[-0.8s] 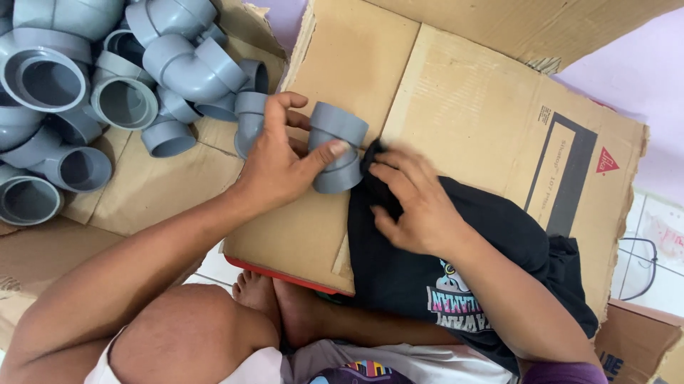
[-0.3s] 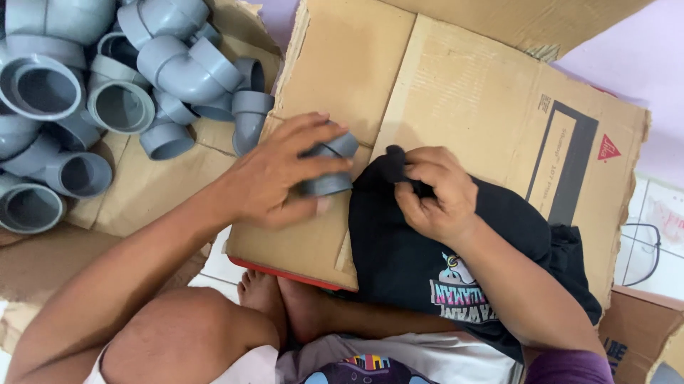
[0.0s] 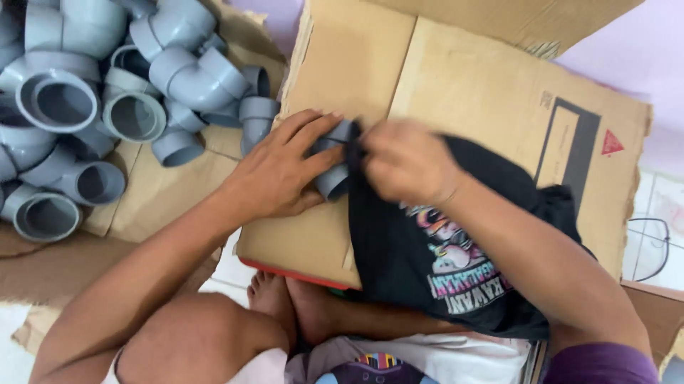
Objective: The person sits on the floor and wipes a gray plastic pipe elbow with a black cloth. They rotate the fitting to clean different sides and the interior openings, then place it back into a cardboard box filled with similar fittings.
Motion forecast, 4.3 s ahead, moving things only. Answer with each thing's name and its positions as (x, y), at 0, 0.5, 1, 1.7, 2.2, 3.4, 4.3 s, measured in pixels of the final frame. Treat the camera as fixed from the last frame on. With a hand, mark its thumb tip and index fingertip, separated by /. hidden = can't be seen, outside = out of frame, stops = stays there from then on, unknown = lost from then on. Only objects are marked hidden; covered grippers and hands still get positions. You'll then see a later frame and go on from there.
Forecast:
gray plastic pipe elbow: (329, 162) (328, 151) (352, 159) (346, 169) (341, 174) (363, 177) (366, 176)
black printed T-shirt cloth: (465, 240) (468, 237) (472, 246) (476, 256) (462, 252) (460, 257) (455, 259)
left hand: (314, 193)/(339, 150) (340, 177)/(336, 133) (338, 180)/(350, 146) (330, 192)/(359, 154) (325, 194)/(353, 157) (345, 188)/(360, 160) (351, 195)/(349, 173)
right hand: (370, 166)/(378, 167) (359, 211)/(339, 173) (387, 162)/(386, 160) (405, 193)/(397, 165) (378, 224)/(378, 200) (385, 202)/(372, 196) (401, 195)/(408, 179)

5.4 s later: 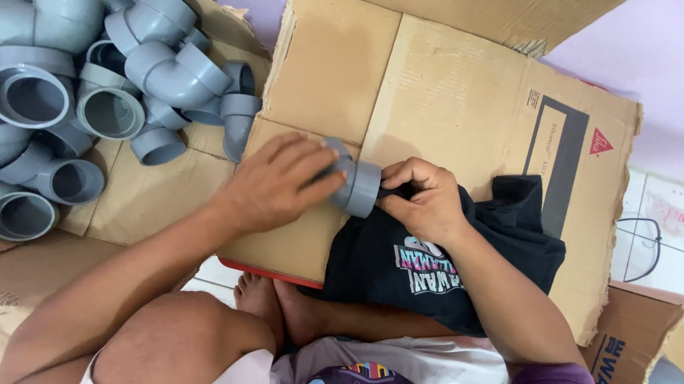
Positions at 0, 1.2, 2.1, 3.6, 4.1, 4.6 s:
gray plastic pipe elbow: (348, 181) (332, 192) (335, 185) (331, 166) (329, 180) (349, 192)
black printed T-shirt cloth: (440, 261) (443, 257) (442, 258) (446, 253) (443, 249) (453, 245)
left hand: (329, 184)/(342, 175) (322, 217)/(341, 168) (316, 211)/(328, 165) (315, 173)/(344, 151) (334, 197)/(340, 149) (332, 204)/(377, 158)
right hand: (379, 197)/(383, 186) (372, 200)/(377, 199) (373, 198)/(373, 191) (383, 193)/(364, 180) (422, 185)/(411, 183) (347, 242)/(374, 176)

